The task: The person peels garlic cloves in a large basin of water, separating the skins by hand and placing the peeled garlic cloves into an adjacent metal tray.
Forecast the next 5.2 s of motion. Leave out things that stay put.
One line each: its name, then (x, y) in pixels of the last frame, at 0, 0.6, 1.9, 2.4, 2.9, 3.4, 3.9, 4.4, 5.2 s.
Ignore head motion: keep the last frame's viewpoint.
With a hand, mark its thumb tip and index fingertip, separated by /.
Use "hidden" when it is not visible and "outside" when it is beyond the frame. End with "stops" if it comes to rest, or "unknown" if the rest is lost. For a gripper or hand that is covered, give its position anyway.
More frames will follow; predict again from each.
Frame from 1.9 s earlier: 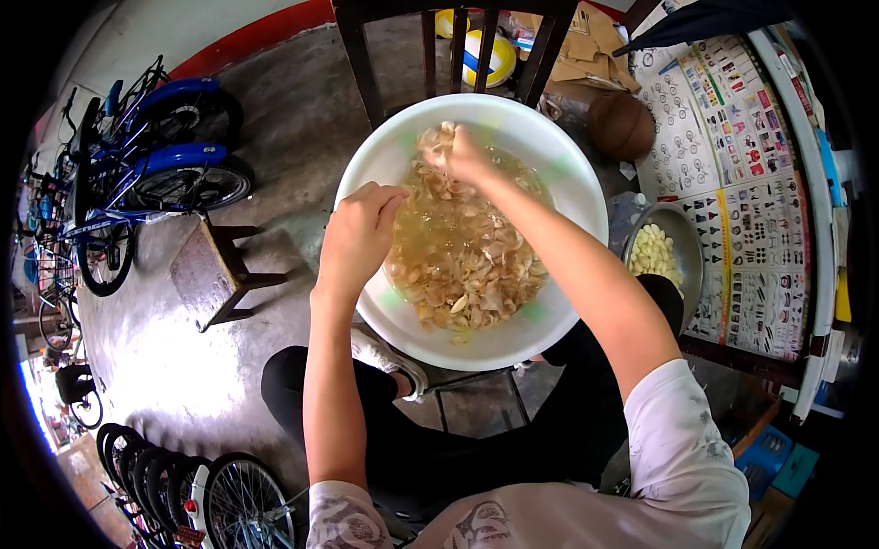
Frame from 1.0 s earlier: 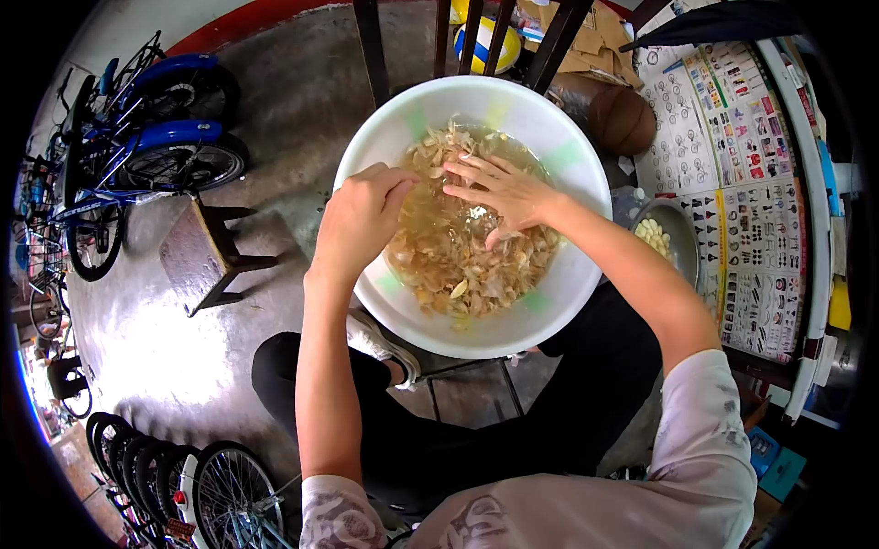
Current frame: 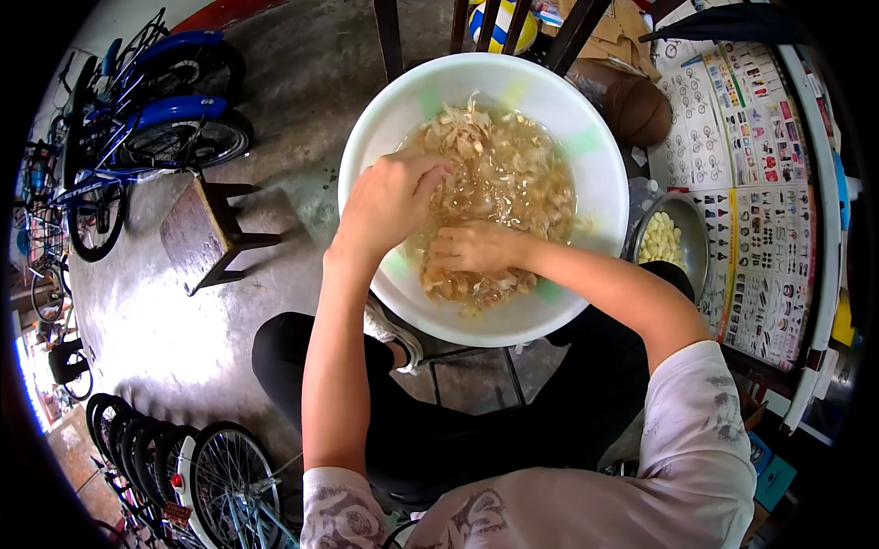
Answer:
pale garlic clove: (475, 273) (475, 273) (482, 184) (483, 161) hidden hidden hidden hidden hidden
left hand: (433, 173)/(440, 169) (443, 197)/(443, 195) (476, 146)/(482, 176) (465, 146)/(480, 145) (481, 166)/(485, 156) (457, 157)/(459, 136) (435, 174)/(441, 152) (455, 182)/(475, 168) (453, 260)/(454, 251)
right hand: (456, 266)/(432, 264) (500, 279)/(473, 233) (452, 199)/(450, 166) (500, 187)/(495, 187) (485, 131)/(459, 133) (480, 190)/(477, 178) (497, 212)/(493, 205) (726, 216)/(715, 214) (484, 276)/(482, 262)

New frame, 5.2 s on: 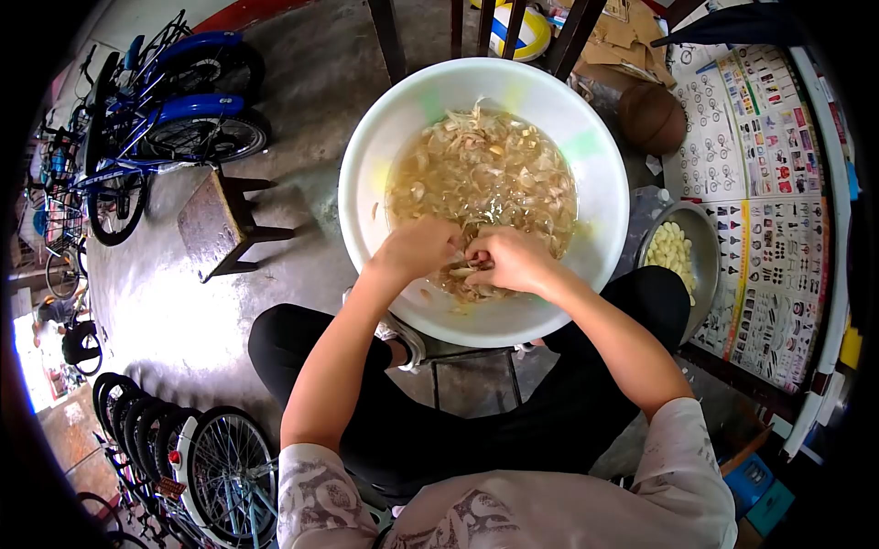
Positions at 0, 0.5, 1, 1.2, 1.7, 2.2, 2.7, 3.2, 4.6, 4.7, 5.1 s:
slender garlic clove: hidden (464, 249) (459, 198) (460, 202) (463, 215) (465, 205) (460, 201) (471, 215) stops
left hand: (449, 260)/(452, 251) (457, 240)/(453, 221) (466, 209)/(460, 186) (467, 210)/(461, 197) (473, 223)/(468, 208) (462, 214)/(463, 205) (460, 204)/(461, 194) (467, 220)/(473, 207) (469, 222)/(459, 210) (467, 223)/(461, 209) (471, 225)/(472, 199)
right hand: (479, 277)/(479, 264) (467, 251)/(473, 249) (481, 208)/(476, 200) (508, 195)/(495, 176) (468, 220)/(468, 216) (481, 198)/(476, 197) (481, 205)/(478, 192) (490, 229)/(498, 229) (480, 209)/(483, 199) stops

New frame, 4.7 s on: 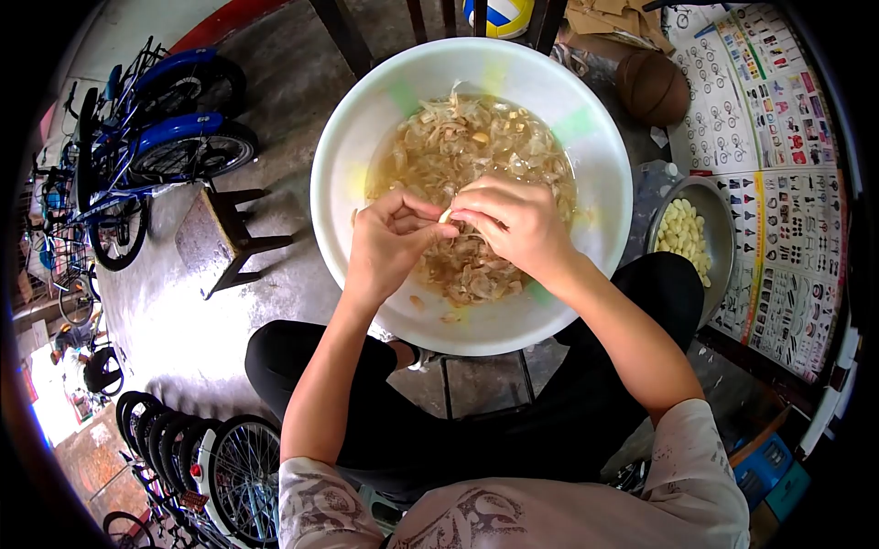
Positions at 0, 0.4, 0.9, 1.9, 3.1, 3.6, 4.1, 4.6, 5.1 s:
slender garlic clove: (445, 215) (444, 211) (446, 221) (434, 196) (444, 199) (427, 188) (446, 205) (451, 223) (438, 206)
left hand: (447, 226)/(439, 210) (451, 228)/(450, 198) (446, 241)/(444, 225) (436, 206)/(445, 196) (443, 209)/(441, 196) (418, 189)/(425, 168) (444, 218)/(440, 188) (444, 235)/(447, 214) (437, 219)/(434, 196)
right hand: (458, 214)/(457, 204) (454, 210)/(456, 204) (459, 216)/(458, 209) (462, 218)/(471, 211) (457, 192)/(456, 178) (463, 202)/(458, 192) (459, 205)/(453, 189) (465, 220)/(466, 212) (453, 213)/(456, 204)

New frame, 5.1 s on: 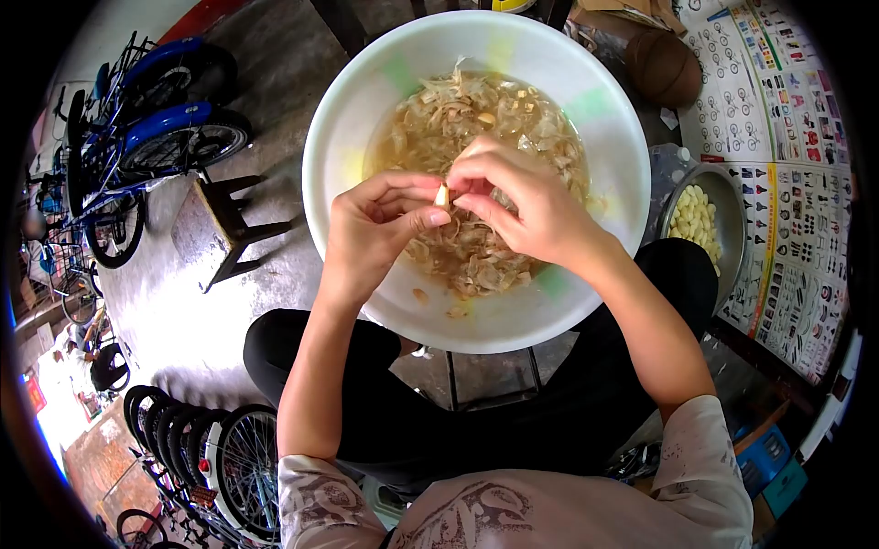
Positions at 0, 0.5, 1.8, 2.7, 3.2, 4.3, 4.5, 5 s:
slender garlic clove: (442, 198) (452, 219) (431, 182) (446, 192) (445, 193) (449, 200) stops
left hand: (441, 212)/(438, 185) (445, 233)/(444, 206) (417, 185)/(420, 163) (441, 207)/(445, 185) (433, 197)/(435, 175) (436, 207)/(441, 186) (436, 212)/(444, 195) (434, 205)/(442, 191)
right hand: (459, 206)/(462, 196) (471, 210)/(475, 211) (464, 197)/(453, 167) (472, 209)/(477, 203) (459, 193)/(448, 179) (467, 210)/(469, 208) (465, 222)/(470, 221) (459, 216)/(466, 207)

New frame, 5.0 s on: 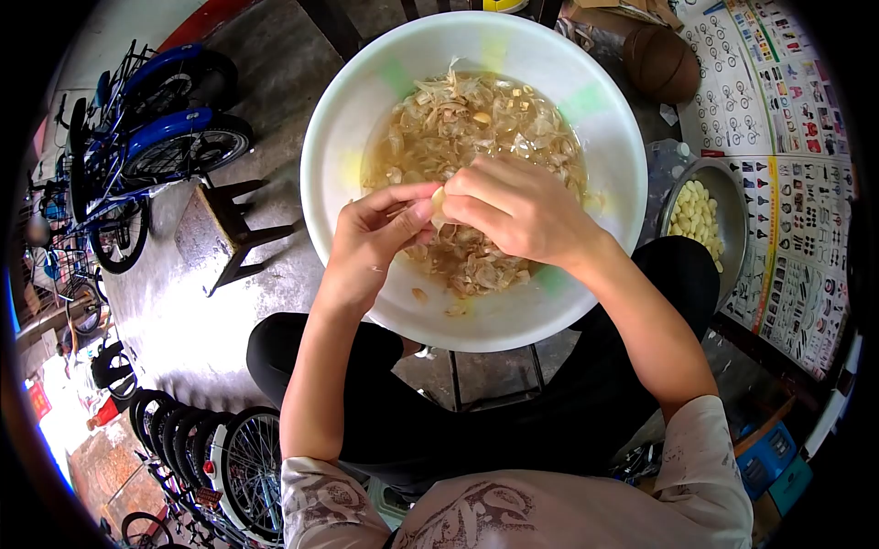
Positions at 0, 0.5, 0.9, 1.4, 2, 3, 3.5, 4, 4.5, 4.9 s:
slender garlic clove: (439, 203) (445, 207) (430, 195) (426, 190) (413, 179) (451, 196) (435, 188) (419, 173) (485, 180) hidden
left hand: (429, 205)/(436, 191) (431, 209)/(438, 195) (420, 201)/(424, 172) (420, 203)/(418, 182) (405, 191)/(399, 177) (449, 208)/(445, 192) (437, 206)/(430, 175) (421, 181)/(419, 168) (433, 186)/(441, 168) (388, 201)/(394, 202)
right hand: (454, 215)/(459, 206) (466, 215)/(472, 212) (466, 210)/(468, 204) (454, 228)/(443, 197) (469, 191)/(467, 177) (465, 196)/(452, 189) (451, 197)/(452, 194) (475, 201)/(468, 186) (493, 168)/(477, 168) (741, 254)/(747, 238)

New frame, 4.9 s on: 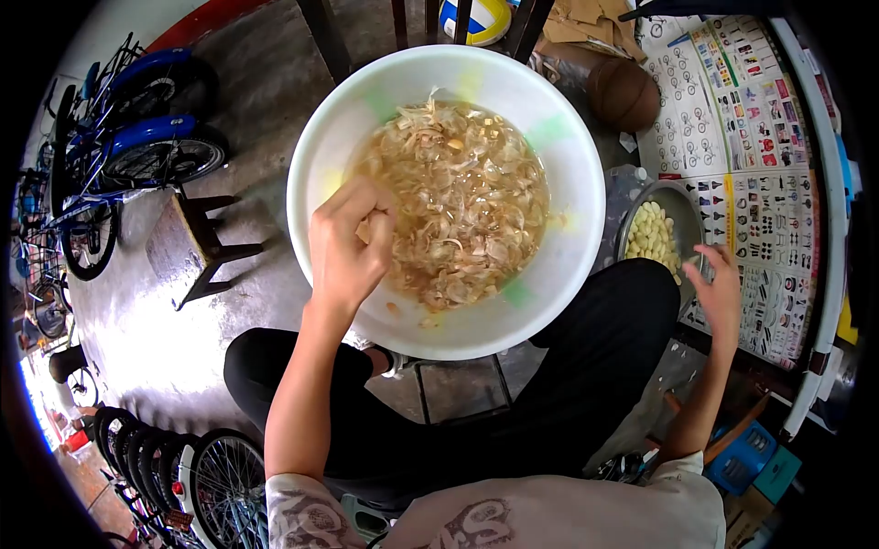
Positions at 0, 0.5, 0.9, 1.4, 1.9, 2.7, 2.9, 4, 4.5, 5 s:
plump yellowish garlic clove: (455, 144) (455, 144) (452, 160) (447, 191) (448, 206) (451, 204) (449, 205) (439, 194) (449, 185) (456, 175)
left hand: (374, 214)/(380, 215) (388, 193)/(390, 184) (379, 201)/(386, 161) (441, 211)/(446, 179) (435, 212)/(442, 194) (432, 205)/(443, 189) (434, 207)/(443, 189) (418, 199)/(422, 193) (412, 198)/(422, 194) (402, 189)/(414, 186)
right hand: (697, 262)/(702, 247) (465, 147)/(469, 146) (465, 149)/(464, 144) (452, 201)/(448, 180) (453, 215)/(453, 196) (452, 212)/(463, 202) (454, 211)/(462, 200) (445, 201)/(445, 193) (454, 193)/(449, 174) (463, 177)/(455, 169)

